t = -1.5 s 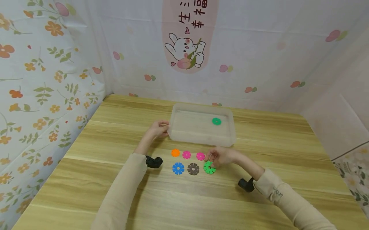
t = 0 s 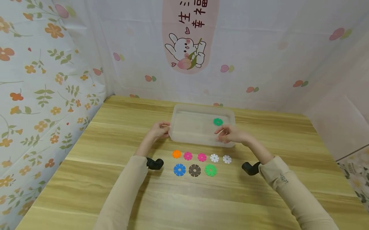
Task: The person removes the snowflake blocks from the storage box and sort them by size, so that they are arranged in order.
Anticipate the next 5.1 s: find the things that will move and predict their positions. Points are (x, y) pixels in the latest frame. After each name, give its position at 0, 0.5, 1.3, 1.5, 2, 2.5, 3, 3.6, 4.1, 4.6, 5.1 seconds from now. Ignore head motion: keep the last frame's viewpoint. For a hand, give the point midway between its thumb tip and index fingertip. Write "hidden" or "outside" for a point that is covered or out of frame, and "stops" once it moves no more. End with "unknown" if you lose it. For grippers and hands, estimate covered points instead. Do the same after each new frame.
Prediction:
dark green snowflake block: (218, 122) (218, 122) (218, 122) (218, 123) (217, 123) (217, 123) (219, 123) (220, 127) (219, 129) (219, 134) (221, 150)
right hand: (219, 137) (220, 125) (223, 118) (222, 120) (220, 124) (221, 122) (222, 121) (223, 125) (221, 128) (221, 133) (222, 147)

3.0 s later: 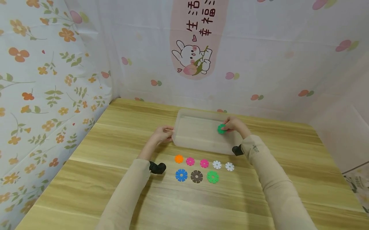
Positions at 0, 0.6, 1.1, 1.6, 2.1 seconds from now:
dark green snowflake block: (222, 129) (224, 133) (223, 135) (222, 140) (225, 156)
right hand: (225, 128) (227, 131) (225, 134) (225, 138) (226, 153)

